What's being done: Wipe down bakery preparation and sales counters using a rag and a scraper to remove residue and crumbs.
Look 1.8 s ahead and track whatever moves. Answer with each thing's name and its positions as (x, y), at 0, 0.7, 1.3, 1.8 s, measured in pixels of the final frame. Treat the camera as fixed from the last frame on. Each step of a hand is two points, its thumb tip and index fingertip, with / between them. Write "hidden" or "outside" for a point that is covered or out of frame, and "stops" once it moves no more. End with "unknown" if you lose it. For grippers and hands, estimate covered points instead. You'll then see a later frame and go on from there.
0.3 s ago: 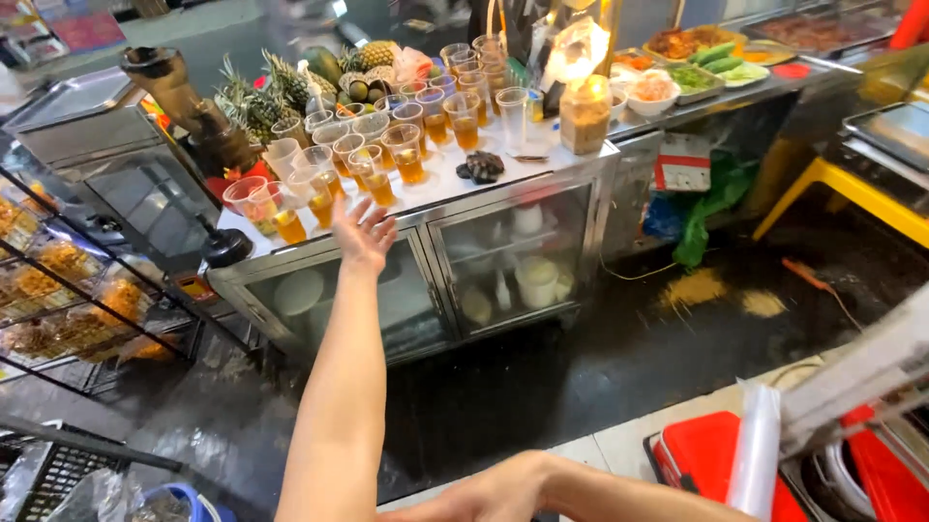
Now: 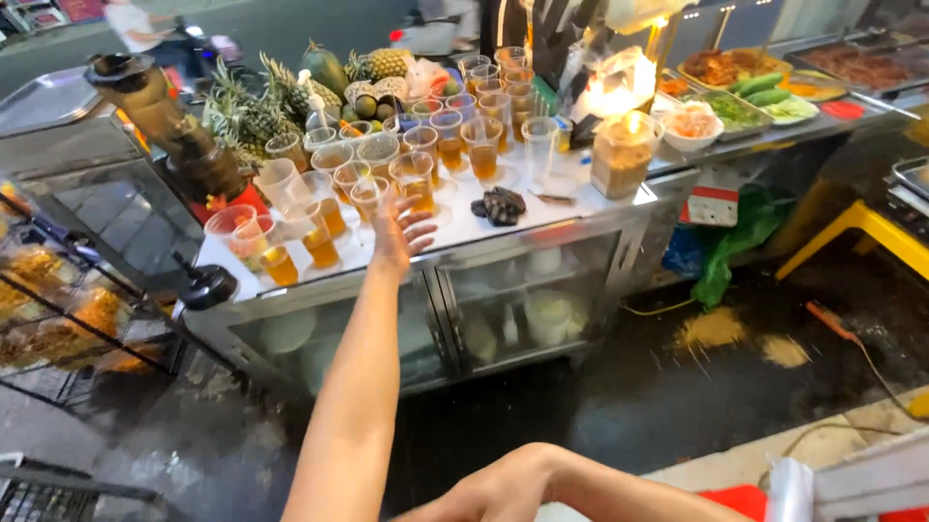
dark crumpled rag: (499, 206) (499, 206) (484, 209) (482, 193)
left hand: (387, 189)/(417, 197) (477, 165)/(491, 184) (465, 208)/(459, 224) (468, 211)/(460, 224)
right hand: outside (415, 252)/(412, 259) (483, 207)/(488, 198) (485, 189)/(491, 180)

